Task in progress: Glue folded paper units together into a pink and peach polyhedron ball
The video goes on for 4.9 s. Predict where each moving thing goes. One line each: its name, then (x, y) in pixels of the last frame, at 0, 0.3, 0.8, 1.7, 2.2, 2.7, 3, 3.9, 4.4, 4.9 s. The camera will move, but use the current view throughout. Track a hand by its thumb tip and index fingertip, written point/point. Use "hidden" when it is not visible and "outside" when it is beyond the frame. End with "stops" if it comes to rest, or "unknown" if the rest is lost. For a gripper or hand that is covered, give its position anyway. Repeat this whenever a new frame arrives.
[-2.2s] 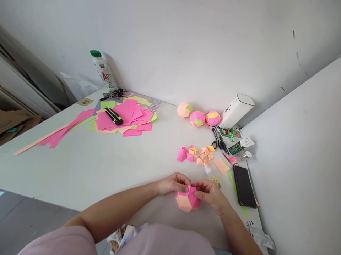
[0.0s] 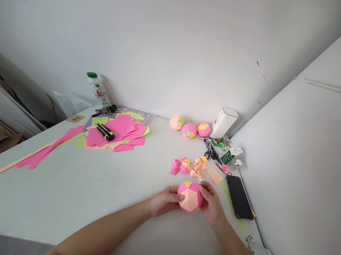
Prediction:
unfinished pink and peach paper ball: (190, 197) (188, 195) (190, 193) (189, 194) (194, 194) (190, 195) (186, 208) (183, 206) stops
small glue bottle with yellow label: (202, 181) (202, 181) (202, 181) (202, 181) (202, 181) (202, 181) (202, 181) (208, 184) (210, 186) (212, 188)
left hand: (185, 197)/(193, 194) (181, 185)/(192, 190) (180, 183)/(190, 189) (179, 181)/(192, 183) (186, 195)/(194, 192) (186, 200)/(189, 181) (186, 203)/(185, 201) (182, 199)/(175, 199) stops
right hand: (201, 187)/(201, 184) (200, 190)/(201, 188) (202, 193)/(205, 192) (203, 189)/(200, 183) (203, 190)/(200, 180) (196, 197)/(196, 187) (189, 204)/(188, 199) (212, 189)/(208, 177) (203, 185)/(200, 176) (199, 183)/(194, 178)

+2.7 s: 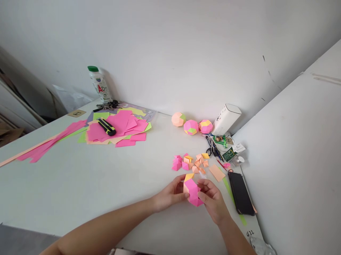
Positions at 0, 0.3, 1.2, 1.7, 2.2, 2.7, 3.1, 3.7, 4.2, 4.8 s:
unfinished pink and peach paper ball: (193, 191) (188, 203) (186, 201) (186, 202) (185, 202) (187, 201) (185, 202) (185, 200) (184, 203) (184, 204)
small glue bottle with yellow label: (205, 178) (205, 178) (211, 180) (213, 182) (215, 184) (217, 186) (217, 186) (214, 183) (208, 183) (212, 183)
folded peach paper unit: hidden hidden hidden (201, 171) (198, 175) (193, 180) (190, 183) (188, 183) (191, 187) (190, 184)
left hand: (189, 195)/(192, 177) (188, 198)/(188, 196) (184, 194)/(177, 194) (185, 194)/(178, 194) (184, 194)/(178, 194) (185, 197)/(182, 196) (184, 192)/(178, 193) (185, 192)/(179, 194) (186, 196)/(180, 197) (186, 198)/(181, 197)
right hand: (199, 192)/(198, 183) (192, 199)/(191, 194) (213, 185)/(210, 174) (205, 181)/(202, 173) (201, 179)/(196, 175) (198, 185)/(192, 184) (195, 187)/(189, 188) (213, 188)/(215, 178) (211, 183)/(211, 176) (213, 183)/(212, 177)

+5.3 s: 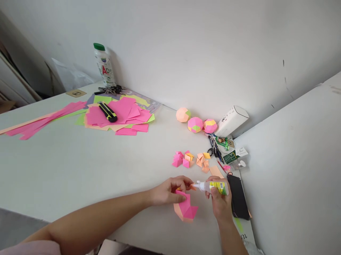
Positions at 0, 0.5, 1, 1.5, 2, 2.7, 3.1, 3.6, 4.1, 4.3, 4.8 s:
left hand: (188, 200)/(182, 198) (187, 201)/(182, 199) (187, 198)/(183, 197) (187, 196)/(182, 196) (188, 197)/(181, 196) (188, 202)/(185, 201) (187, 203)/(187, 202) (188, 203)/(188, 202) (187, 203)/(188, 202) (187, 202)/(188, 201) (186, 198)/(186, 198)
right hand: (213, 186)/(213, 185) (214, 185)/(214, 186) (216, 181)/(213, 183) (215, 181)/(214, 183) (213, 186)/(217, 183) (213, 188)/(210, 190) (213, 192)/(210, 190) (213, 191)/(210, 190) (213, 190)/(209, 191) (212, 186)/(207, 189) (211, 184)/(206, 185)

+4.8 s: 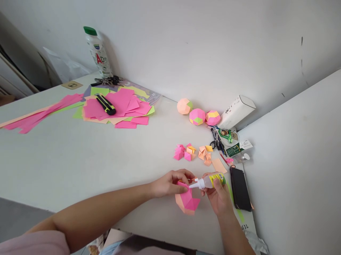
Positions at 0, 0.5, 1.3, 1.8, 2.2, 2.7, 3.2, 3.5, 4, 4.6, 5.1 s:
small glue bottle with yellow label: (211, 181) (210, 181) (213, 182) (224, 178) (220, 180) (216, 183) (221, 183) (219, 183) (217, 183) (220, 184) (221, 184)
left hand: (189, 191)/(188, 191) (187, 188)/(187, 188) (186, 185)/(186, 186) (186, 185)/(187, 186) (185, 183)/(185, 184) stops
right hand: (214, 178)/(208, 179) (214, 178)/(210, 176) (214, 184)/(216, 177) (229, 180)/(228, 173) (221, 182)/(225, 177) (215, 184)/(220, 179) (219, 183)/(225, 179) (218, 184)/(223, 179) (216, 184)/(221, 180) (218, 185)/(223, 180) (219, 185)/(225, 180)

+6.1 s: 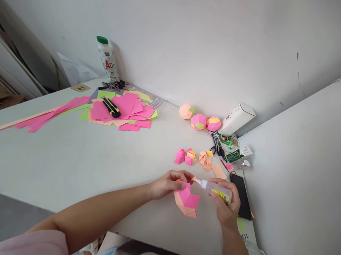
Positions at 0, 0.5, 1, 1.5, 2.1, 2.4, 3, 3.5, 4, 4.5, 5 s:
small glue bottle with yellow label: (216, 190) (219, 190) (217, 192) (216, 194) (216, 193) (214, 194) (218, 195) (218, 197) (217, 195) (217, 193) (225, 191)
right hand: (215, 191)/(220, 187) (217, 191)/(223, 187) (217, 195)/(221, 188) (216, 197)/(220, 189) (215, 196)/(220, 189) (214, 197)/(218, 189) (217, 197)/(221, 190) (218, 197)/(221, 190) (217, 196)/(220, 190) (218, 194)/(221, 188) (224, 177)/(222, 183)

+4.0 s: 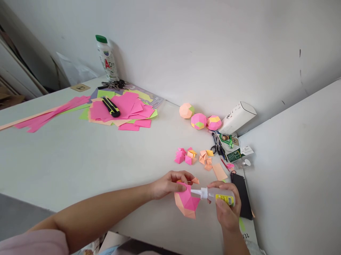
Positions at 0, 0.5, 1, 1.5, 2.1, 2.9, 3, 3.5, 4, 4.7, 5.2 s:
small glue bottle with yellow label: (218, 195) (218, 193) (225, 191) (223, 177) (214, 178) (209, 178) stops
folded peach paper unit: (196, 181) (195, 181) (196, 180) (196, 180) (196, 181) (195, 182) (195, 183) (196, 183) (198, 189) (196, 194) (195, 195)
right hand: (218, 196)/(221, 190) (218, 194)/(222, 188) (224, 177)/(223, 182) (229, 176)/(223, 173) (213, 180)/(218, 172) (221, 188)/(227, 181) (217, 193)/(220, 189) (197, 188)/(194, 183) (200, 185)/(198, 192) (197, 187)/(198, 196) (197, 189)/(198, 198)

